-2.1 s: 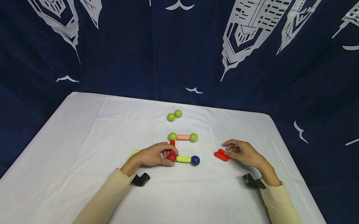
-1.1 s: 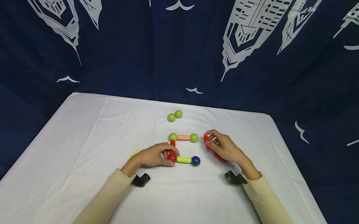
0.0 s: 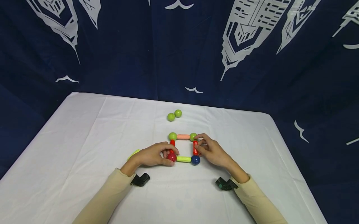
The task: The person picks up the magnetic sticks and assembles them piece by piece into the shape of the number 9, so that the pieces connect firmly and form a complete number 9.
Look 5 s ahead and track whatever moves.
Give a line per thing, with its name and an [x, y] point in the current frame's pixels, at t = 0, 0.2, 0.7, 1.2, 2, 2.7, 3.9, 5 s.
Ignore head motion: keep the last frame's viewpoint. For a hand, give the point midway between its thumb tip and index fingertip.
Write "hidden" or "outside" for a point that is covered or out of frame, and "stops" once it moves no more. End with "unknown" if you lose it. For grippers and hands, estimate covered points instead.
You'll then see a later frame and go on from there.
red magnetic stick: [221, 157] [221, 157] [221, 157] [221, 157] [221, 157] [214, 160] [196, 167] [196, 168]
left hand: [180, 160] [180, 160] [180, 160] [180, 159] [180, 155] [180, 154] [180, 154] [175, 116]
right hand: [199, 143] [200, 142] [199, 139] [198, 139] [214, 148] [214, 157] [201, 158] [198, 159]

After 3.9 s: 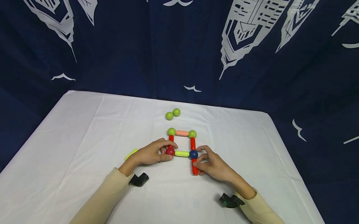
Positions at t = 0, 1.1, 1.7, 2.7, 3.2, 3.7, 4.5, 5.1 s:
green magnetic ball: [169, 116] [169, 116] [167, 117] [190, 186] [190, 184] stops
left hand: [179, 153] [173, 115] [172, 118] [200, 185] [201, 183] [202, 183] [201, 182] [199, 182]

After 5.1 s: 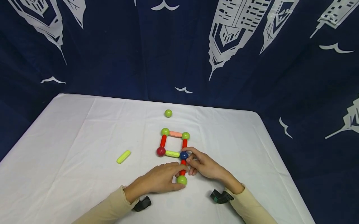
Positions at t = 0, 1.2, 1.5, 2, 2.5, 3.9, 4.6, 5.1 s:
green magnetic ball: [168, 113] [168, 113] [169, 113] [165, 116] [164, 116] [162, 118] stops
lime magnetic stick: [123, 156] hidden hidden hidden hidden [123, 156] [157, 175] [166, 179]
left hand: [190, 180] [173, 112] [175, 113] [172, 116] [171, 117] [132, 158] [165, 176] [174, 182]

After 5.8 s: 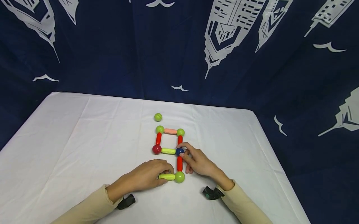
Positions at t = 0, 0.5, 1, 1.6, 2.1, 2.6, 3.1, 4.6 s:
green magnetic ball: [158, 117] [158, 117] [158, 117] [153, 120] [148, 137] [146, 167] [150, 175] [156, 169]
left hand: [174, 179] [169, 157] [161, 114] [158, 121] [154, 138] [152, 169] [156, 178] [162, 153]
right hand: [182, 153] [182, 153] [182, 153] [182, 153] [180, 161] [177, 180] [179, 179] [180, 174]

